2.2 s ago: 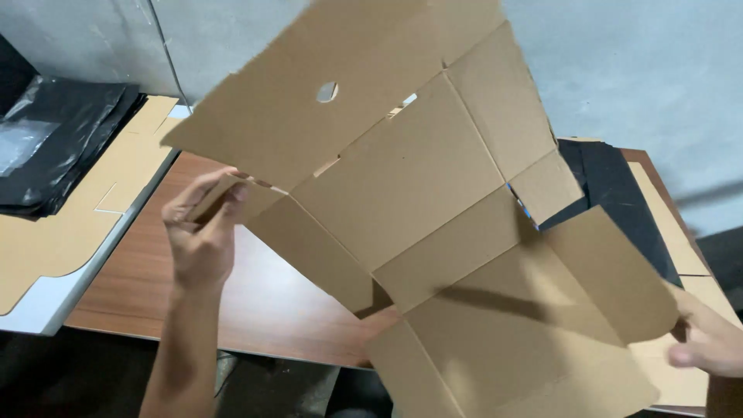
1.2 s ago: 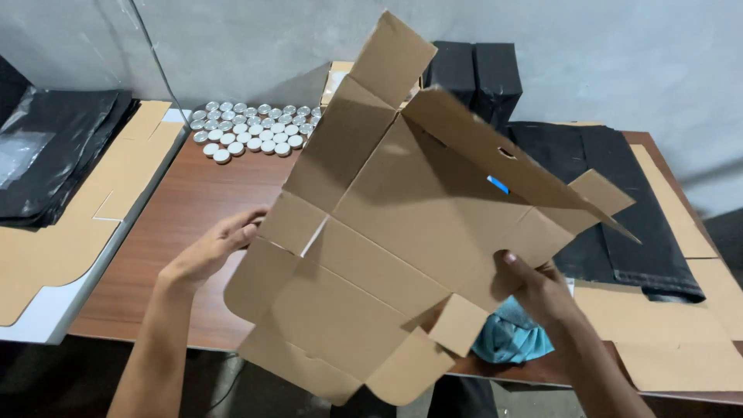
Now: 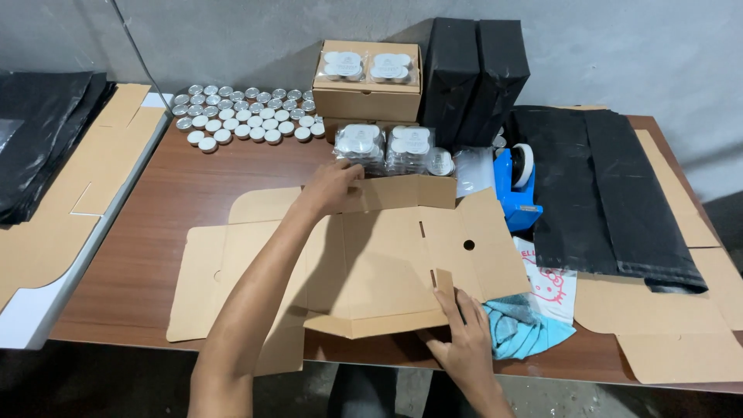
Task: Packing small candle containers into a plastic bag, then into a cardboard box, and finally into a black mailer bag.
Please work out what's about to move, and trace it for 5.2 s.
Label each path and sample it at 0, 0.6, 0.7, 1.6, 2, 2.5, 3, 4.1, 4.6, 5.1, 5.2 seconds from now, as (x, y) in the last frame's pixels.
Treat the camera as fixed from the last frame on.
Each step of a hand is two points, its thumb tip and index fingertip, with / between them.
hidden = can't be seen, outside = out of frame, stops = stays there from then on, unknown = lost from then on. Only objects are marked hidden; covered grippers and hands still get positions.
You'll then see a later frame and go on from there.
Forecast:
brown cardboard box: (360, 265) (360, 255) (361, 255) (344, 258) (336, 256) stops
clear bag of candles: (410, 142) (410, 142) (410, 142) (410, 142) (410, 142) (410, 142) (410, 142) (410, 142) (427, 142) (406, 278) (412, 278)
left hand: (356, 189)/(356, 181) (402, 191)/(430, 174) (395, 189)/(433, 175) (382, 191)/(414, 169) (382, 195)/(398, 172) (384, 195)/(391, 193) (327, 217)/(323, 191) (325, 233)/(318, 212) stops
right hand: (420, 326)/(437, 291) (425, 313)/(440, 276) (429, 313)/(437, 278) (434, 303)/(480, 275) (425, 306)/(427, 279) (423, 329)/(434, 293) (432, 317)/(412, 272) (410, 146)/(432, 150) (430, 147)/(444, 140) (419, 281)/(386, 243) (422, 283)/(396, 247)

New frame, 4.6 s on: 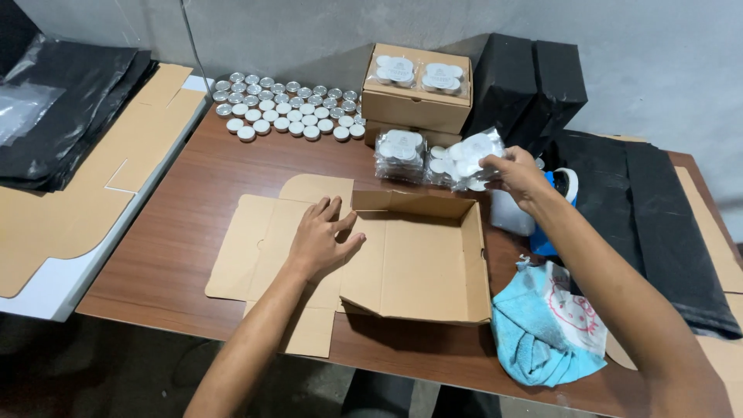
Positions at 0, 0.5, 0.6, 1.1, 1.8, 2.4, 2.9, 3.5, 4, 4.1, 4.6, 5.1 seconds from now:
clear bag of candles: (474, 158) (442, 294) (447, 294) (438, 303) (449, 294) stops
clear bag of candles: (401, 147) (401, 147) (401, 147) (401, 147) (401, 147) (396, 148) (391, 147) (397, 140) (446, 218) (448, 231) (443, 241) (443, 245)
right hand: (479, 164)/(491, 158) (457, 298)/(424, 255) (457, 300)/(431, 260) (421, 310)/(428, 303) (426, 149)/(433, 155) (392, 145)/(416, 150) (377, 147)/(414, 141) (387, 141)/(421, 122) (442, 229)/(436, 193) (451, 239)/(428, 201) (447, 235)/(438, 219) (418, 244)/(418, 242)

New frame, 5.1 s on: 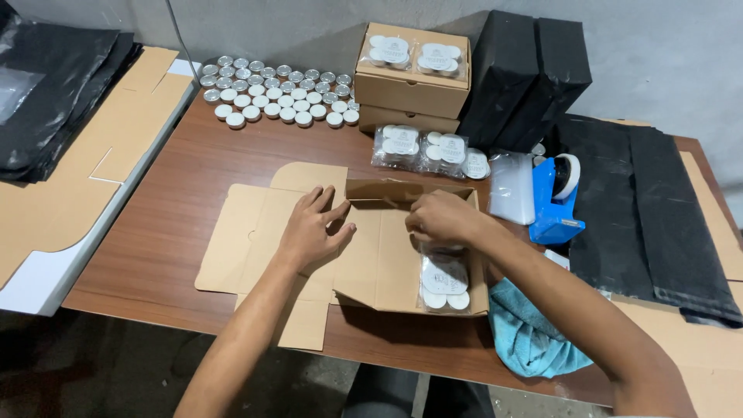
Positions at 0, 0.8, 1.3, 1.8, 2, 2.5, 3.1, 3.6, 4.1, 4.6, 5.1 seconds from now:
clear bag of candles: (445, 150) (442, 149) (475, 130) (393, 270) (396, 281) (393, 291) (399, 279) stops
clear bag of candles: (397, 144) (397, 144) (397, 144) (397, 144) (397, 144) (397, 144) (397, 144) (395, 145) (412, 133) (394, 217) (392, 226)
right hand: (414, 234)/(414, 232) (454, 145)/(466, 146) (479, 126)/(490, 123) (393, 264)/(383, 248) (397, 274)/(377, 254) (378, 294)/(378, 290) (413, 139)/(418, 136) (399, 146)/(414, 148) (409, 134)/(418, 134) (401, 219)/(386, 199) (402, 227)/(385, 201)

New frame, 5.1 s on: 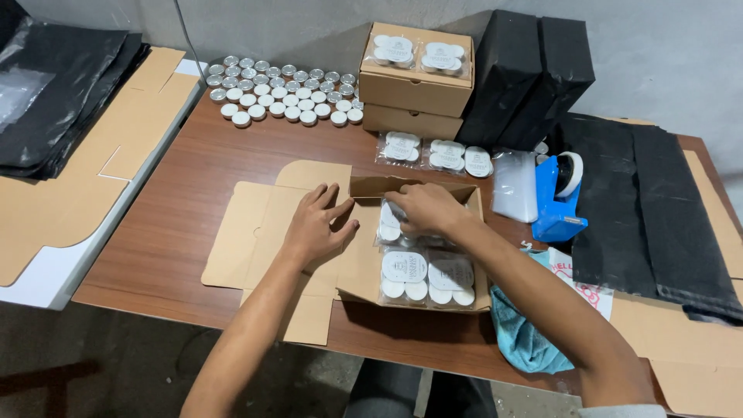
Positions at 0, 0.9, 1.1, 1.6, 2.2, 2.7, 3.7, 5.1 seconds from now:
clear bag of candles: (446, 156) (446, 156) (446, 156) (446, 157) (441, 151) (450, 253) (483, 277) (483, 277)
clear bag of candles: (399, 147) (399, 147) (399, 147) (399, 147) (399, 147) (399, 147) (399, 145) (457, 228)
left hand: (357, 223)/(353, 201) (358, 224)/(354, 202) (358, 224)/(354, 202) (358, 222)/(355, 202) (357, 222)/(354, 201) (357, 220)/(354, 200) (357, 220)/(354, 200) (316, 237)/(303, 238)
right hand: (406, 225)/(389, 199) (376, 242)/(376, 240) (378, 243)/(379, 239) (439, 146)/(460, 141) (439, 145)/(459, 130) (440, 237)/(419, 232) (397, 149)/(419, 158) (451, 197)/(438, 188)

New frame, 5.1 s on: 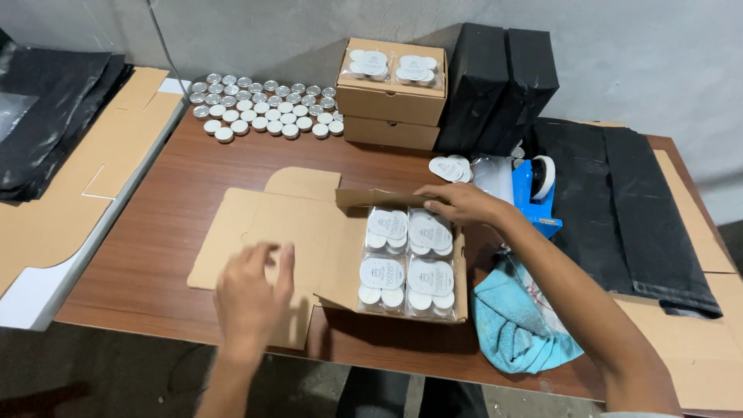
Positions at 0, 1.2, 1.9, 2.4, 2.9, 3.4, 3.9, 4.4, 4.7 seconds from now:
brown cardboard box: (358, 253) (369, 290) (412, 225) (414, 235) (417, 254) (421, 274) (419, 270) (416, 254) (415, 254)
left hand: (292, 249)/(282, 250) (323, 332)/(330, 316) (345, 217)/(347, 215) (368, 241)/(351, 215) (358, 264)/(349, 219) (363, 334)/(363, 271) (371, 325)/(364, 273) (365, 289)/(368, 264) (365, 293)/(371, 273)
right hand: (426, 204)/(414, 196) (403, 225)/(409, 238) (449, 206)/(455, 230) (461, 239)/(453, 224) (484, 286)/(486, 195) (461, 301)/(455, 260) (475, 332)/(463, 259) (464, 279)/(458, 256) (463, 286)/(456, 265)

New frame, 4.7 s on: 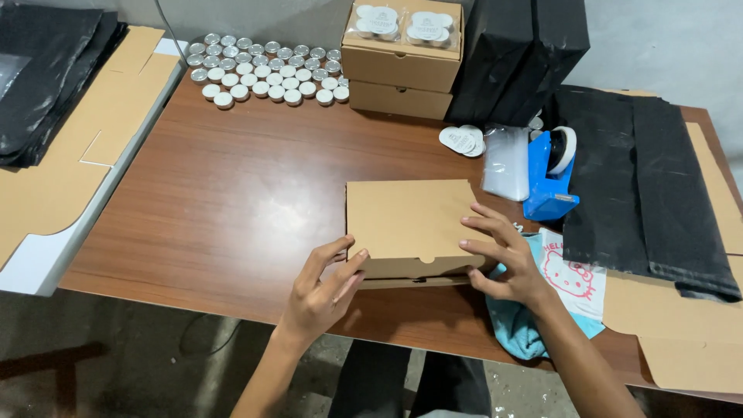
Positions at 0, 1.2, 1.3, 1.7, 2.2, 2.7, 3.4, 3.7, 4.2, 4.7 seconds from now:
brown cardboard box: (416, 232) (408, 206) (406, 194) (407, 165) (397, 148) (397, 142) (404, 135) stops
left hand: (361, 271)/(367, 251) (355, 253)/(356, 234) (354, 232)/(353, 217) (357, 201)/(353, 188) (347, 178)/(341, 156) (347, 172)/(341, 150) (355, 183)/(350, 143) (349, 226)/(337, 192) (328, 224)/(324, 203) (323, 223)/(321, 206)
right hand: (465, 267)/(459, 245) (451, 254)/(442, 228) (450, 245)/(439, 217) (455, 215)/(436, 183) (442, 197)/(424, 165) (442, 189)/(425, 154) (440, 190)/(440, 145) (476, 259)/(487, 222) (516, 303)/(534, 268) (634, 269)/(641, 248)

